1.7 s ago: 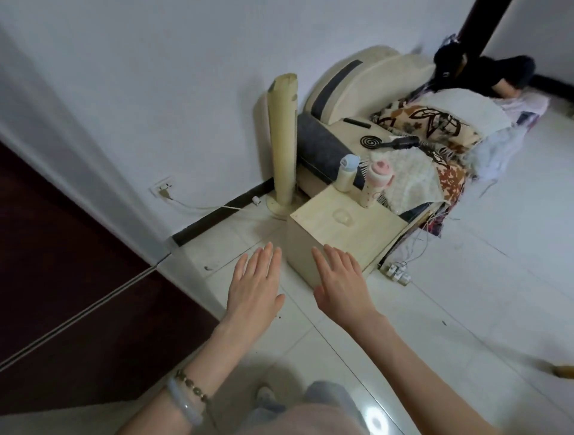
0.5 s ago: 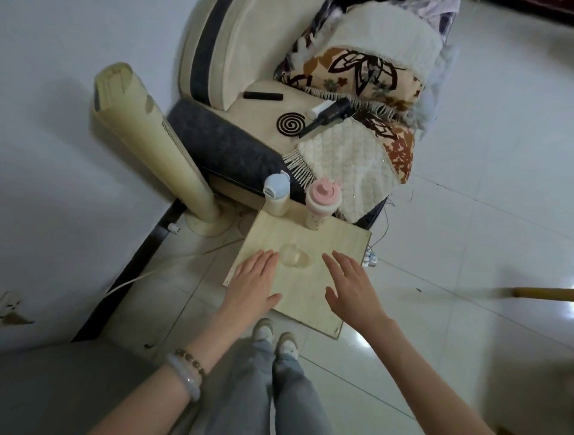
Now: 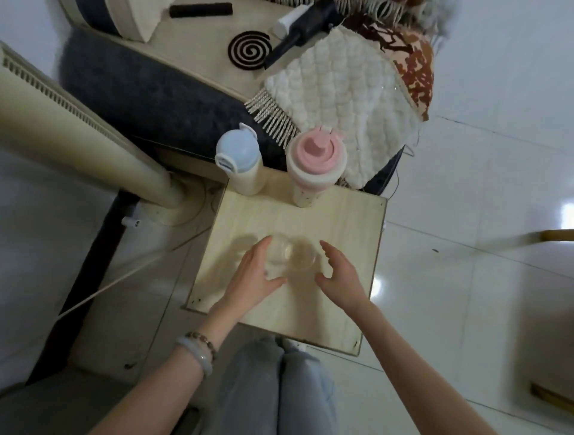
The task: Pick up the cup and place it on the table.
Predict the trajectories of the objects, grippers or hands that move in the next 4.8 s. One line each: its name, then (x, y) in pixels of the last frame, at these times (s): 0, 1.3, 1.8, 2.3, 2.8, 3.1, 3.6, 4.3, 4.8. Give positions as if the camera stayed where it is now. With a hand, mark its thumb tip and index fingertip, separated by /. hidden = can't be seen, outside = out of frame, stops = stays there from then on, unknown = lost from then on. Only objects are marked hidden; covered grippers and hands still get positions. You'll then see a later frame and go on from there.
clear plastic cup: (287, 253) outside hidden hidden hidden hidden hidden hidden hidden
left hand: (288, 279)/(269, 235) outside unknown
right hand: (319, 273)/(321, 240) outside unknown

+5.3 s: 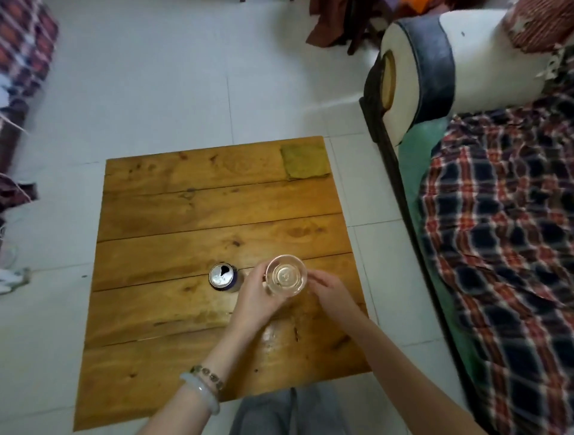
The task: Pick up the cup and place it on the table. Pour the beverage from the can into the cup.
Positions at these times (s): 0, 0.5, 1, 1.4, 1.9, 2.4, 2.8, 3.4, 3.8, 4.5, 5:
blue Pepsi can: (225, 277) (225, 277) (225, 277) (225, 277) (225, 277) (225, 277) (227, 277) (222, 275) (226, 275) (221, 275) (201, 272)
left hand: (301, 292)/(286, 265) (301, 283)/(288, 265) (299, 279)/(285, 262) (287, 291)/(260, 262) (242, 304)/(211, 281) (203, 273)/(217, 263) (206, 275)/(220, 264) (207, 299)/(207, 278) (206, 299)/(201, 279) (204, 299)/(205, 274) (186, 307)/(185, 277)
right hand: (308, 280)/(295, 272) (305, 280)/(291, 270) (302, 278)/(288, 267) (315, 274)/(306, 260) (265, 284)/(252, 267) (230, 300)/(238, 272) (215, 293)/(230, 266) (217, 294)/(213, 266) (230, 296)/(224, 261) (212, 292)/(224, 263) (196, 293)/(197, 263)

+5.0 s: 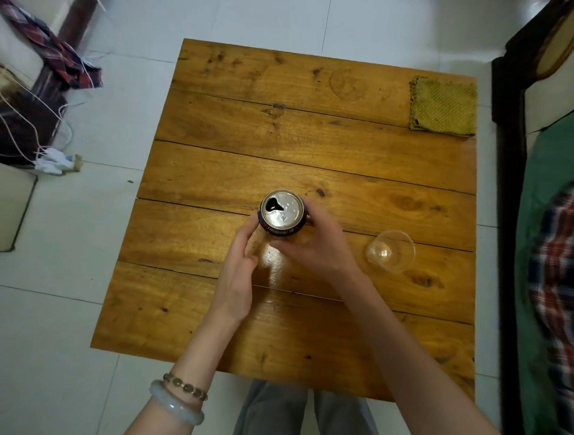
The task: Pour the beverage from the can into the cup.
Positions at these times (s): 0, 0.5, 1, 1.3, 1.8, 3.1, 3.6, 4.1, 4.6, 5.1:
blue Pepsi can: (283, 215) (407, 192) (529, 256) (506, 268) (467, 270) (457, 259) (457, 258) stops
left hand: (257, 257)/(264, 215) (350, 264)/(353, 197) (477, 295)/(488, 257) (452, 294)/(465, 265) (429, 298)/(438, 276) (435, 291)/(452, 269) (436, 293)/(450, 269) (443, 294)/(442, 266) (449, 294)/(447, 263) (452, 294)/(461, 265)
right hand: (271, 242)/(283, 200) (376, 247)/(408, 149) (512, 297)/(520, 223) (494, 302)/(497, 240) (462, 300)/(459, 248) (452, 286)/(452, 238) (453, 285)/(451, 236) (451, 283)/(450, 233) (452, 282)/(451, 231) (455, 281)/(453, 229)

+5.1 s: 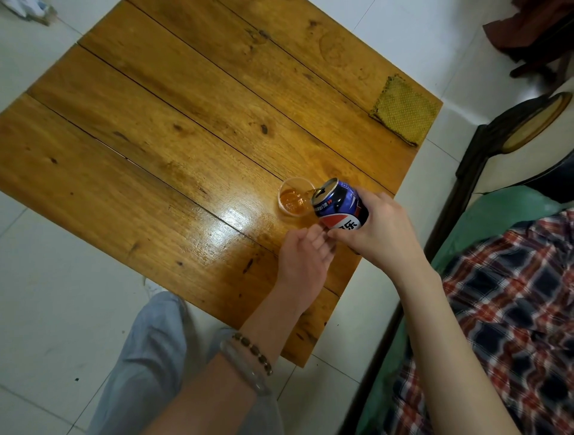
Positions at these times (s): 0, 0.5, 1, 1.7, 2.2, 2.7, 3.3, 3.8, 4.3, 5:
blue Pepsi can: (340, 206) (344, 205) (347, 204) (350, 203) (349, 202) (348, 202) (346, 201) (345, 201) (344, 205) (245, 122)
left hand: (316, 232)/(338, 217) (320, 231)/(343, 217) (323, 232)/(346, 218) (330, 232)/(352, 218) (327, 234)/(349, 219) (327, 232)/(348, 215) (324, 231)/(346, 216) (325, 233)/(344, 218) (312, 228)/(326, 219) (195, 132)/(226, 110)
right hand: (326, 227)/(347, 187) (330, 225)/(352, 185) (334, 224)/(357, 180) (339, 226)/(359, 183) (338, 224)/(359, 180) (337, 224)/(356, 180) (336, 223)/(355, 176) (336, 223)/(355, 178) (327, 225)/(352, 178) (215, 144)/(263, 99)

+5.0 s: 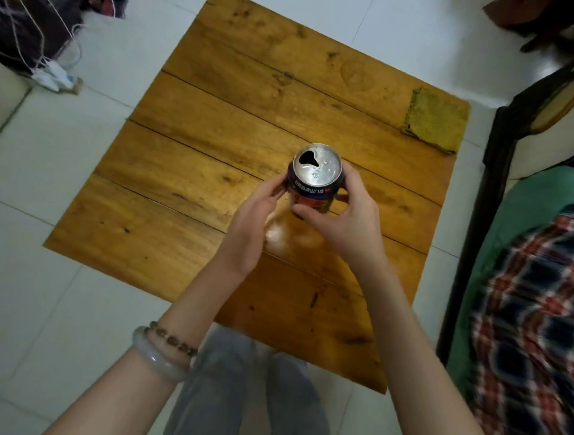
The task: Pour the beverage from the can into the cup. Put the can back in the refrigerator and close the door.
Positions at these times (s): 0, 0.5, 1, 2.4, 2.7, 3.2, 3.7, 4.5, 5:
blue Pepsi can: (315, 179) (285, 194) (288, 197) (163, 306) hidden hidden hidden hidden hidden
left hand: (274, 198)/(293, 170) (255, 211)/(271, 189) (262, 208)/(273, 188) (211, 335)/(141, 275) unknown
right hand: (291, 205)/(326, 155) (267, 212)/(294, 181) (270, 213)/(295, 182) (245, 243)/(219, 275) outside unknown

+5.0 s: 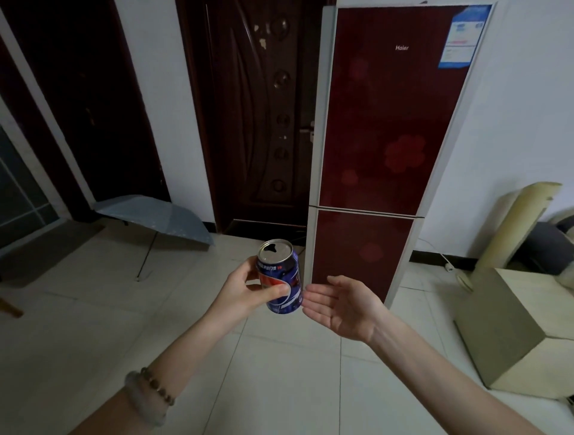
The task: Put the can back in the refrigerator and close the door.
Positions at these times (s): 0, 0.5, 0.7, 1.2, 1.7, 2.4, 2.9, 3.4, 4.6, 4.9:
blue Pepsi can: (279, 276) (264, 186) (270, 174) (289, 144) (294, 134) (287, 131) (285, 133) (296, 135) (381, 162) (395, 162)
dark red upper refrigerator door: (390, 112) (390, 112) (390, 112) (390, 112) (390, 112) (384, 113) (387, 116) (392, 126) (495, 148) (508, 145)
left hand: (289, 292)/(278, 260) (268, 195)/(266, 178) (272, 182)/(271, 167) (291, 149)/(290, 140) (294, 138)/(295, 129) (287, 134)/(289, 129) (286, 136)/(289, 130) (294, 137)/(303, 133) (377, 166)/(392, 159) (391, 166)/(405, 159)
right hand: (325, 281)/(303, 292) (296, 198)/(282, 205) (298, 184)/(286, 191) (312, 154)/(301, 160) (311, 142)/(304, 145) (313, 146)/(318, 141) (320, 151)/(320, 150) (324, 162)/(327, 163) (451, 229)/(468, 200) (470, 217)/(499, 192)

